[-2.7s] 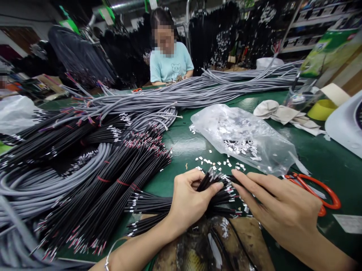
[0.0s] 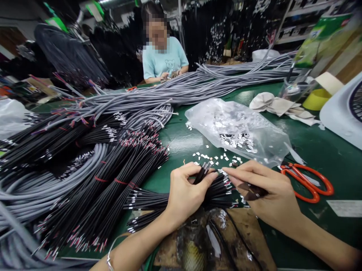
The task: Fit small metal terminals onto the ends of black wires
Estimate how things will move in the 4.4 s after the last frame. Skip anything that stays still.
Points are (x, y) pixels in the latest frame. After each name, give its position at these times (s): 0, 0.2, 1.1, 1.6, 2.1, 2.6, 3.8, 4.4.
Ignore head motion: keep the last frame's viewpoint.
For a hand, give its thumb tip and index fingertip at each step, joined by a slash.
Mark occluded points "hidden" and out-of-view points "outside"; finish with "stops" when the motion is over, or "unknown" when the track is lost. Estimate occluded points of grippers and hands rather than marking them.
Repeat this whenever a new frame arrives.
dark metal tweezers: (252, 188) (244, 186) (231, 175) (240, 178) (250, 181) (262, 173) (244, 191) (234, 176)
left hand: (217, 173)/(215, 176) (217, 173)/(214, 176) (217, 174)/(210, 181) (217, 176)/(211, 182) (223, 181)/(219, 191) (220, 176)/(211, 183) (216, 176)/(207, 187) (214, 174)/(207, 189)
right hand: (238, 181)/(224, 172) (237, 184)/(223, 170) (236, 181)/(231, 168) (236, 183)/(228, 171) (232, 179)/(228, 177) (246, 165)/(243, 170) (244, 185)/(222, 170) (234, 178)/(228, 162)

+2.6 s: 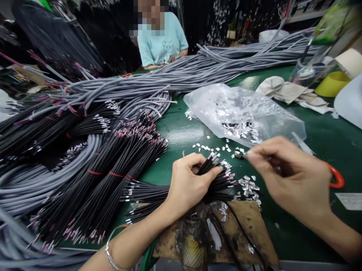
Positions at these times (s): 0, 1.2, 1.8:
dark metal tweezers: (271, 166) (249, 185) (237, 169)
left hand: (221, 169)/(212, 176) (218, 169)/(207, 181) (215, 167)/(207, 183)
right hand: (252, 157)/(248, 163) (248, 178)/(224, 162) (237, 170)/(231, 154)

